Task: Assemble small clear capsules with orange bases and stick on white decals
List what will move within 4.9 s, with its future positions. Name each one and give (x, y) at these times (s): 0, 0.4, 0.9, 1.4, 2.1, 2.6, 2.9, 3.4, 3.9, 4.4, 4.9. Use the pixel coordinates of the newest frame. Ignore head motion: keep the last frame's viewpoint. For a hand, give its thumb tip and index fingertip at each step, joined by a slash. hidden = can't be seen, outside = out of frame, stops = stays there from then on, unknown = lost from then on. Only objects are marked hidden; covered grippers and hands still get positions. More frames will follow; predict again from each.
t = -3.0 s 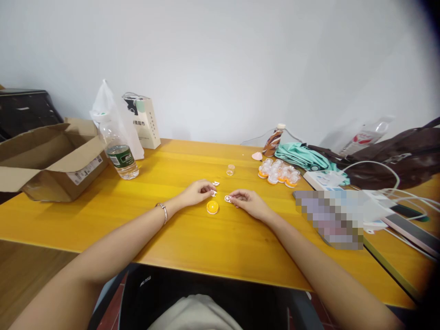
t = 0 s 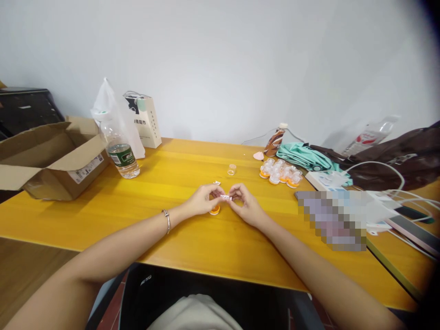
white printed decal: (217, 182) (217, 186) (217, 190) (217, 194) (219, 193) (222, 196) (222, 198) (223, 198) hidden hidden hidden
left hand: (227, 199)/(225, 198) (225, 202)/(227, 196) (216, 190)/(220, 188) (220, 192)/(221, 188) (222, 196)/(219, 191) (225, 202)/(221, 196) (225, 203)/(221, 198) (225, 202)/(222, 198) (227, 197)/(223, 198) (224, 198)/(225, 197) (226, 200)/(227, 198)

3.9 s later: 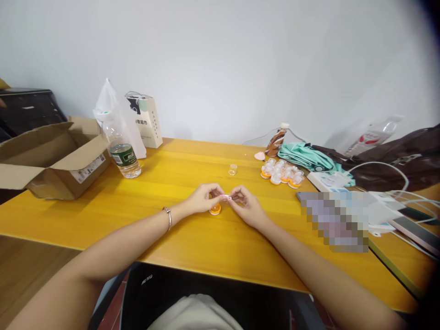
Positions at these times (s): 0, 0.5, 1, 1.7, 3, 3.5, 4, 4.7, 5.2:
white printed decal: (228, 197) (228, 195) (227, 198) (227, 197) (220, 196) (215, 201) (218, 204) stops
left hand: (228, 198)/(224, 198) (225, 198)/(226, 197) (227, 200)/(228, 198) (227, 200)/(228, 196) (222, 195)/(226, 195) (215, 203)/(219, 203) (218, 206)/(219, 206) (219, 207)/(220, 206) (233, 178)/(235, 161)
right hand: (228, 199)/(232, 198) (230, 199)/(228, 196) (231, 198)/(231, 201) (231, 201)/(231, 204) (220, 214)/(223, 202) (217, 215)/(217, 207) (217, 213)/(220, 210) (217, 213)/(219, 210) (219, 212)/(219, 206)

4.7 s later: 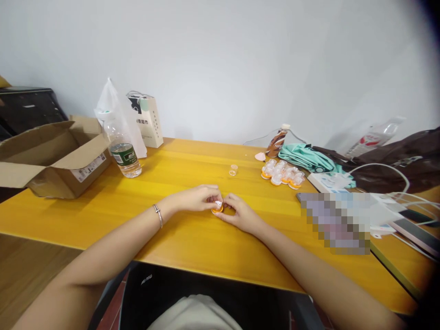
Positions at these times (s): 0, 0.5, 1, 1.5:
clear capsule dome: (233, 171) (233, 169) (222, 180) (219, 197)
left hand: (219, 207)/(221, 206) (234, 178)/(236, 161) (224, 179)/(222, 174) (221, 202)/(223, 191)

